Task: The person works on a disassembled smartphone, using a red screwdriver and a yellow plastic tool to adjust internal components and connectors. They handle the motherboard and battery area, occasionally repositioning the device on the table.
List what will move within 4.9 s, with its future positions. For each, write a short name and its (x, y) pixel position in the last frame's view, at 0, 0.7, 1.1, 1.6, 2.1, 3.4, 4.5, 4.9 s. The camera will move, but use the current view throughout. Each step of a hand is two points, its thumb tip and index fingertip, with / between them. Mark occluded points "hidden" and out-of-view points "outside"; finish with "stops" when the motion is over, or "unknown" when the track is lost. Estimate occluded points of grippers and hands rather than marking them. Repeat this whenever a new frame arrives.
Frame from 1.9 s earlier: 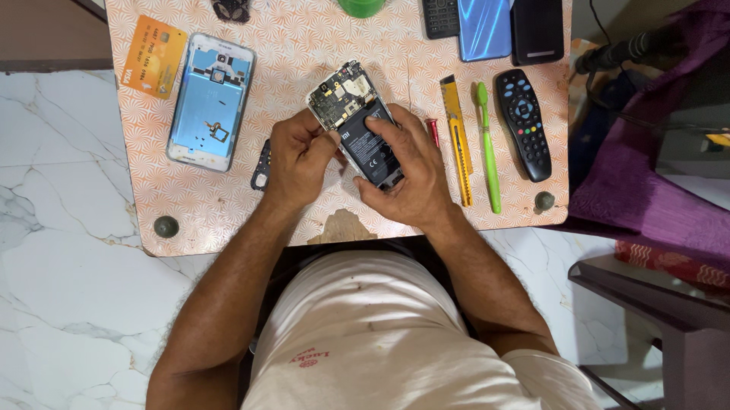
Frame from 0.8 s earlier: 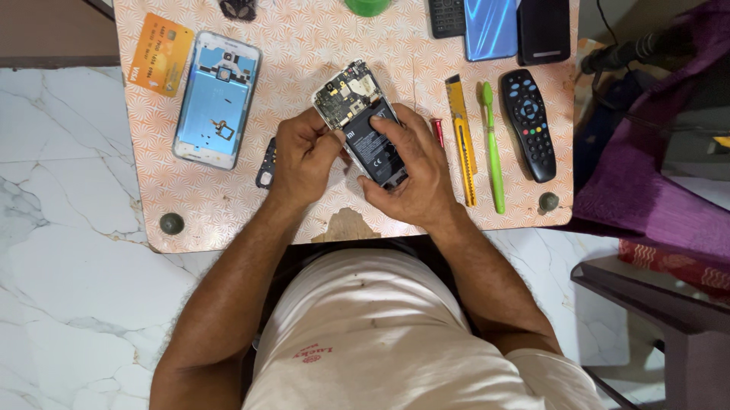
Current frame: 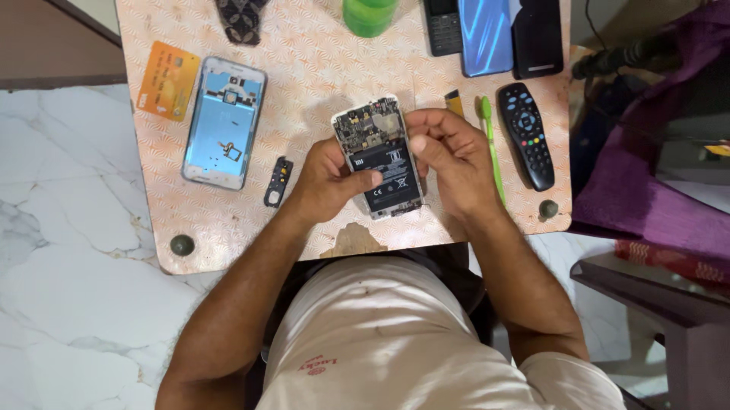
opened smartphone with exposed motherboard and battery: (379, 157) (380, 167) (370, 164) (368, 168) stops
left hand: (376, 180)/(385, 156) (379, 186)/(387, 163) (375, 156)/(373, 138) (367, 152)/(372, 141) (369, 149)/(367, 145) (371, 159)/(368, 124) (369, 160)/(366, 128) (365, 161)/(365, 127)
right hand: (414, 140)/(408, 119) (404, 157)/(399, 142) (392, 160)/(388, 143) (386, 158)/(384, 143) (384, 160)/(379, 145) (388, 167)/(380, 148) (386, 172)/(380, 149) (384, 175)/(384, 160)

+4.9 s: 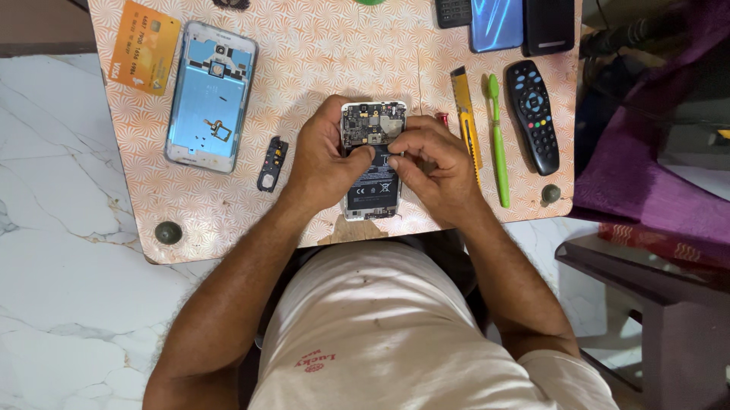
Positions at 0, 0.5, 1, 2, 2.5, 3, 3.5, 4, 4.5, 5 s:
right hand: (393, 165)/(393, 149) (394, 165)/(396, 152) (393, 167)/(405, 136) (393, 147)/(413, 117) (391, 150)/(411, 120) (392, 151)/(412, 119) (391, 155)/(413, 119) stops

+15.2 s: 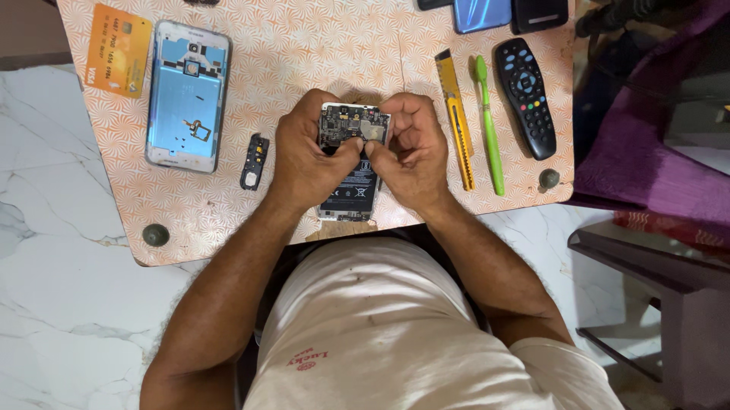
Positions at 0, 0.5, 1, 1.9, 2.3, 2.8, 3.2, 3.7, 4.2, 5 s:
left hand: (357, 139)/(344, 124) (356, 142)/(345, 124) (355, 142)/(343, 125) (356, 141)/(341, 126) (347, 142)/(344, 125) (357, 141)/(344, 123) (356, 138)/(342, 124) (357, 138)/(341, 124) (350, 142)/(345, 109) (353, 146)/(351, 111)
right hand: (370, 144)/(385, 104) (370, 147)/(383, 107) (381, 149)/(387, 107) (372, 149)/(385, 109) (371, 145)/(387, 109) (371, 144)/(386, 110) (370, 143)/(382, 107) (366, 141)/(378, 107) (376, 141)/(387, 99) (371, 142)/(371, 120)

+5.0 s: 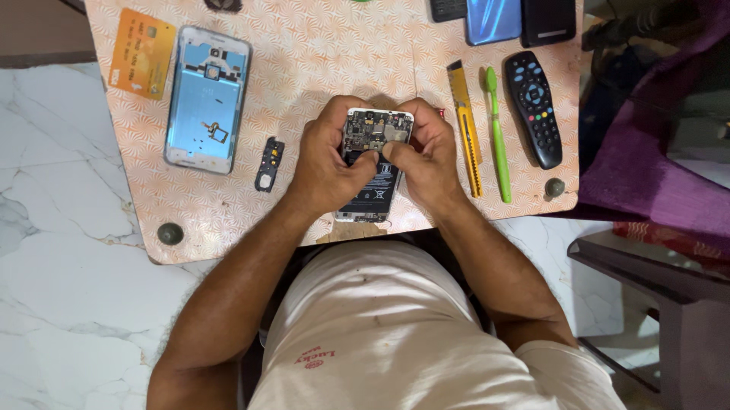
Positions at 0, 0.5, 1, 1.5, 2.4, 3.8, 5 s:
opened smartphone with exposed motherboard and battery: (372, 164) (386, 159) (392, 148) (389, 145) (387, 146) (368, 163) (374, 127)
left hand: (372, 150)/(371, 117) (383, 158)/(390, 112) (381, 164)/(401, 138) (375, 161)/(398, 135) (377, 158)/(396, 140) (357, 165)/(383, 139) (377, 136)/(343, 86)
right hand: (387, 148)/(389, 126) (403, 149)/(409, 128) (409, 125)/(411, 101) (406, 119)/(407, 99) (403, 125)/(404, 99) (422, 114)/(426, 107) (489, 118)/(503, 86)

